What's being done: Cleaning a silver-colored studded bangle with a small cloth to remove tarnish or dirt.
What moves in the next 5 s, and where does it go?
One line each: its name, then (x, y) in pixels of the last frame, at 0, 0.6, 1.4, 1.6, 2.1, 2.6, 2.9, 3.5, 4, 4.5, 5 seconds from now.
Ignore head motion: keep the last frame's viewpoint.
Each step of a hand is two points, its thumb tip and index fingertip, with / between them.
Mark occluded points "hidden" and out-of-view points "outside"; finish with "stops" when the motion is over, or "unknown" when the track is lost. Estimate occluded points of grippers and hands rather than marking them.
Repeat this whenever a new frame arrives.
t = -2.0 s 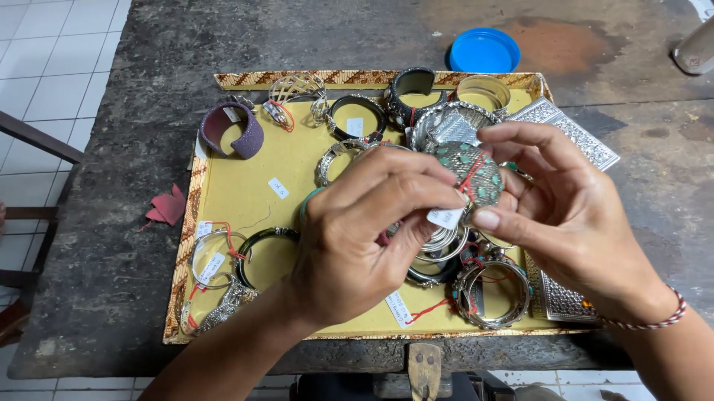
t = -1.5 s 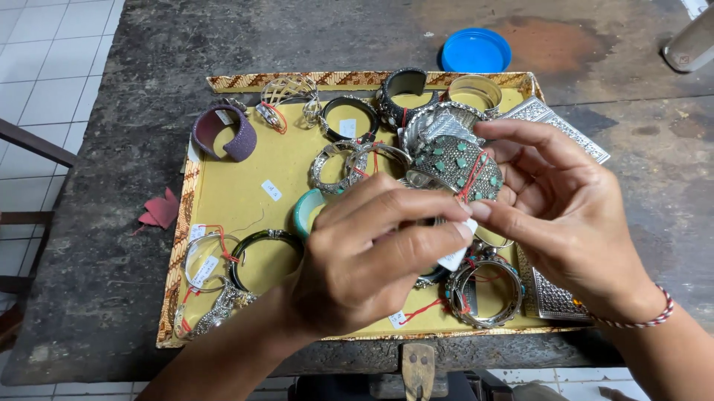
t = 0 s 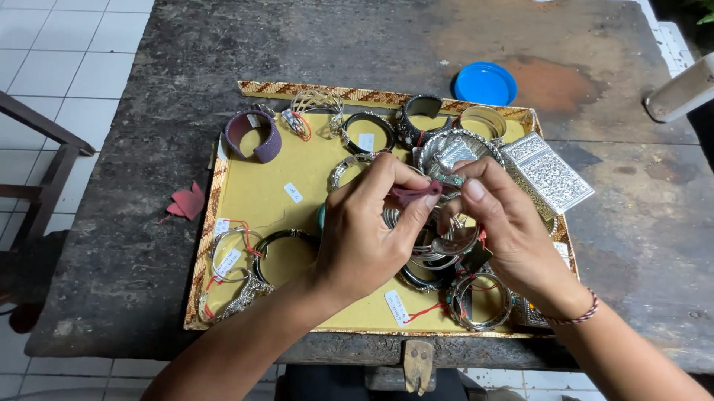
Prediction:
silver cuff bangle with green studs: (455, 212) (459, 237) (486, 270) (473, 241) (475, 239) (466, 235) (468, 242) (483, 201) (497, 206) (486, 233) (475, 239)
small maroon polishing cloth: (415, 195) (452, 205) (512, 221) (486, 203) (474, 205) (450, 205) (462, 209) (438, 155) (488, 197) (470, 211) (473, 234)
left hand: (430, 194)/(417, 193) (458, 187)/(439, 193) (499, 205)/(490, 231) (463, 191)/(474, 194) (463, 186)/(466, 188) (441, 200)/(436, 196) (460, 199)/(451, 192) (438, 168)/(421, 154) (468, 210)/(474, 207) (477, 243)/(492, 239) (443, 254)/(459, 247)
right hand: (468, 186)/(453, 189) (465, 181)/(418, 209) (462, 236)/(465, 232) (439, 262)/(452, 218) (495, 190)/(484, 215) (485, 195)/(459, 206) (482, 193)/(462, 213) (516, 222)/(480, 183) (530, 191)/(469, 183) (528, 232)/(462, 204) (514, 245)/(452, 216)

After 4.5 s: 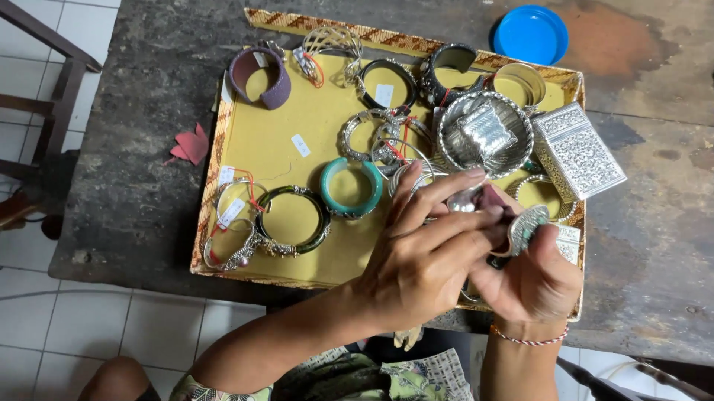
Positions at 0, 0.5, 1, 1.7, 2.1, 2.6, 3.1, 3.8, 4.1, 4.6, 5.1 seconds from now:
silver cuff bangle with green studs: (502, 223) (490, 227) (493, 227) (493, 233) (495, 229) (481, 234) (486, 235) (485, 231) (491, 236) (473, 254) (500, 244)
small maroon polishing cloth: (491, 200) (488, 219) (494, 214) (479, 235) (479, 230) (467, 231) (473, 237) (478, 214) (485, 236) (467, 237) (490, 221)
left hand: (492, 236)/(508, 233) (453, 234)/(471, 230) (469, 226)/(486, 209) (472, 247)/(459, 244) (466, 251)/(459, 236) (469, 261)/(447, 256) (453, 259)/(453, 250) (461, 245)/(458, 238) (466, 258)/(471, 241) (461, 270)/(457, 253) (472, 259)/(475, 229)
right hand: (548, 230)/(483, 187) (530, 242)/(470, 198) (529, 233)/(484, 183) (539, 244)/(474, 199) (542, 234)/(462, 196) (520, 245)/(462, 201) (536, 237)/(493, 230) (529, 242)/(477, 188) (540, 234)/(488, 201) (493, 268)/(446, 225) (527, 251)/(488, 204)

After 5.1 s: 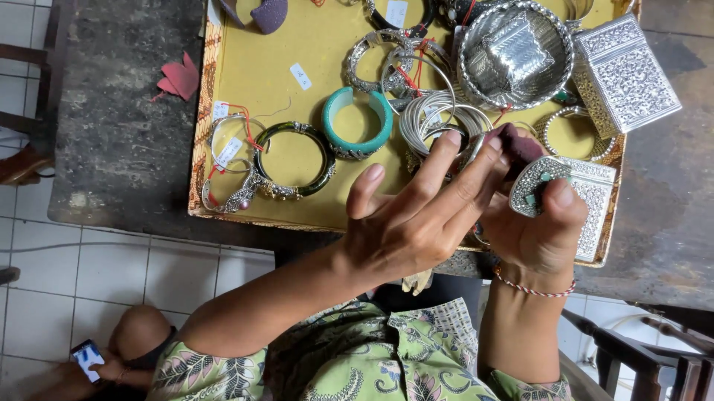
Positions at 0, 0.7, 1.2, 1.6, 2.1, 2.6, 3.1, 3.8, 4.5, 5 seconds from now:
silver cuff bangle with green studs: (524, 180) (519, 187) (527, 180) (530, 188) (487, 162) (545, 168) (555, 183) (527, 178) (526, 201) (484, 150)
small maroon polishing cloth: (517, 149) (505, 180) (510, 167) (520, 185) (498, 180) (461, 120) (561, 153) (513, 165) (511, 201) (493, 165)
left hand: (492, 193)/(498, 160) (498, 206)/(477, 220) (495, 201)/(491, 192) (503, 209)/(504, 202) (513, 215)/(481, 197) (439, 168)/(427, 155) (526, 167)/(545, 149) (491, 181)/(494, 172) (512, 225)/(483, 233) (498, 198)/(473, 180)
right hand: (557, 186)/(513, 136) (569, 181)/(477, 161) (577, 167)/(511, 161) (574, 170)/(492, 156) (582, 291)/(501, 115) (618, 182)/(530, 116) (631, 171)/(559, 108) (565, 136)/(502, 126) (565, 146)/(516, 170) (455, 258)/(516, 103)

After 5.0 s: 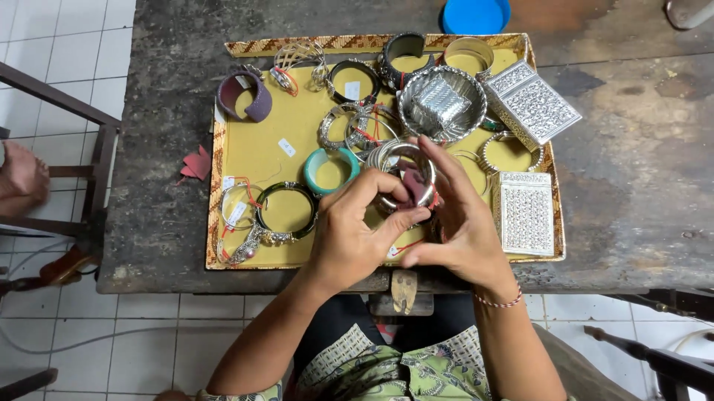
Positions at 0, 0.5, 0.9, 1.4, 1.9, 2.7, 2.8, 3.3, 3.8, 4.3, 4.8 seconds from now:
silver cuff bangle with green studs: (406, 178) (435, 192) (455, 196) (454, 200) (456, 197) (442, 204) (444, 205) (446, 210) (443, 225) (424, 219) (436, 212)
small maroon polishing cloth: (414, 187) (355, 149) (446, 161) (429, 181) (434, 188) (416, 195) (422, 210) (427, 231) (425, 256) (411, 240) (403, 210)
left hand: (425, 211)/(402, 201) (352, 178)/(339, 173) (428, 205)/(437, 185) (429, 209)/(426, 213) (432, 212)/(428, 205) (423, 215)/(416, 227) (419, 219)/(419, 225) (429, 254)/(425, 224) (422, 232)/(408, 238) (420, 258)/(409, 239) (399, 205)/(410, 203)
right hand: (403, 262)/(426, 143) (453, 214)/(433, 166) (490, 208)/(455, 195) (490, 203)/(457, 201) (487, 194)/(454, 191) (469, 199)/(459, 223) (469, 202)/(473, 233) (473, 194)/(440, 198) (461, 207)/(448, 229) (470, 189)/(417, 195) (446, 239)/(438, 174)

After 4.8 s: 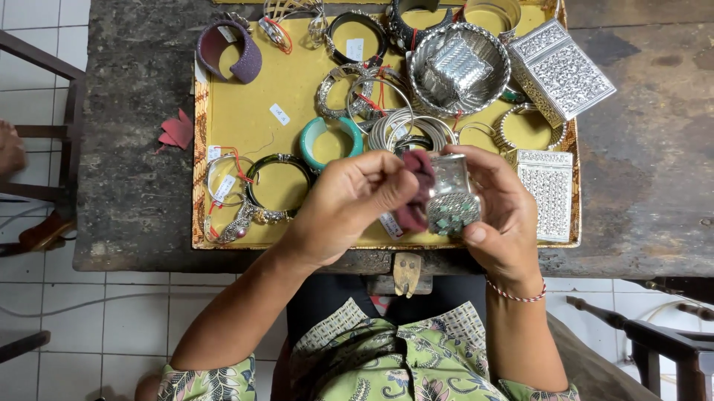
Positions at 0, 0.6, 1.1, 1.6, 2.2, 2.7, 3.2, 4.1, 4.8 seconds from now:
silver cuff bangle with green studs: (451, 195) (464, 196) (465, 190) (468, 186) (474, 203) (477, 201) (476, 203) (473, 202) (475, 183)
small maroon polishing cloth: (415, 192) (446, 198) (476, 222) (492, 220) (480, 175) (486, 168) (485, 173) (482, 170) (502, 221)
left hand: (411, 188)/(421, 183) (449, 207)/(433, 207) (459, 232)/(466, 214) (471, 239)/(480, 215) (466, 199)/(475, 179) (468, 190)/(477, 172) (466, 194)/(473, 175) (461, 192)/(468, 172) (483, 235)/(490, 212)
right hand: (463, 227)/(453, 151) (483, 190)/(430, 156) (502, 186)/(436, 173) (509, 178)/(443, 170) (500, 183)/(436, 168) (502, 180)/(450, 166) (498, 181)/(443, 172) (494, 183)/(443, 173) (521, 173)/(453, 169)

